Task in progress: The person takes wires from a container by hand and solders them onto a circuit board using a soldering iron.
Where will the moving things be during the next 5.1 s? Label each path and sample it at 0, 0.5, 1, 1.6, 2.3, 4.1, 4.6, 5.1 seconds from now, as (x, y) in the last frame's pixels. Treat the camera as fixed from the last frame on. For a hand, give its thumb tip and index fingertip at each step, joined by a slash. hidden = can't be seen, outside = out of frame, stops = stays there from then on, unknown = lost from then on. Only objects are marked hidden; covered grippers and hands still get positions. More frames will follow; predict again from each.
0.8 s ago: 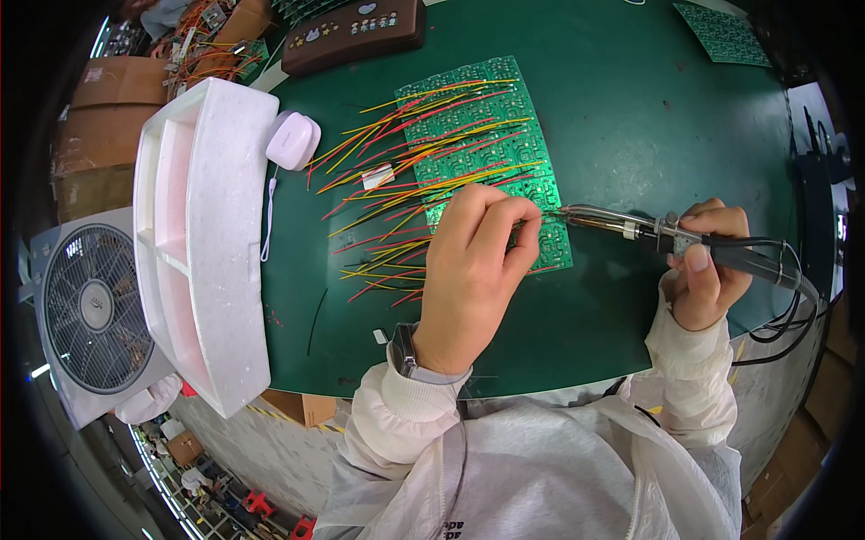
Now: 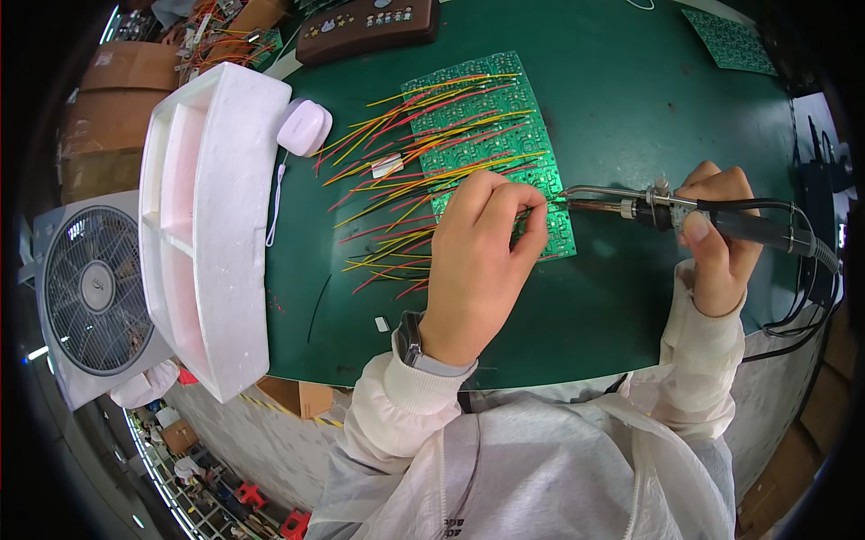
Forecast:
soldering iron with solder feeder: (672, 216) (672, 219) (674, 219) (739, 214) (689, 221) (675, 266) (675, 265) (674, 276)
thin black wire: (316, 308) (316, 308) (316, 308) (316, 308) (309, 306) (434, 261) (434, 261) (440, 263)
right hand: (686, 225)/(684, 206) (687, 230)/(684, 207) (690, 227)/(687, 213) (772, 228)/(753, 211) (718, 250)/(706, 215) (692, 281)/(692, 248) (694, 278)/(691, 247) (687, 294)/(694, 259)

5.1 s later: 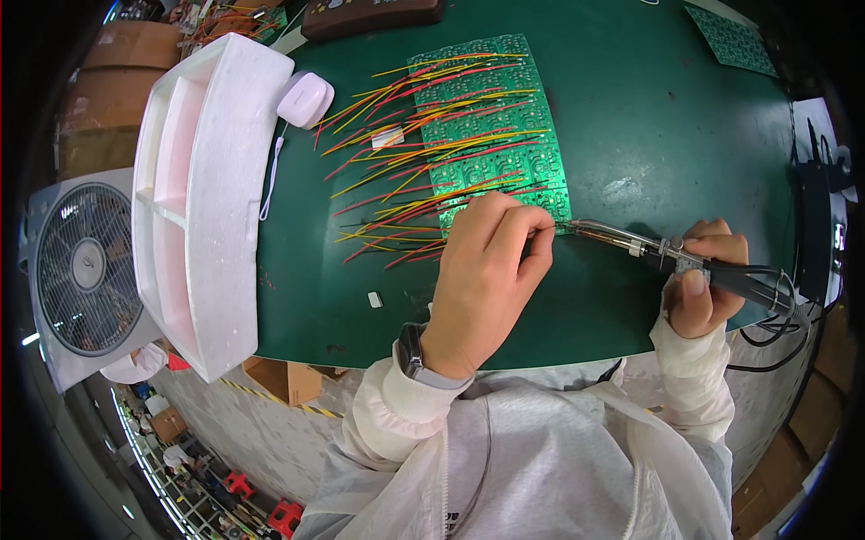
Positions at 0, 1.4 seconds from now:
soldering iron with solder feeder: (673, 258) (738, 222)
right hand: (686, 275)/(692, 242) (755, 244)/(754, 225)

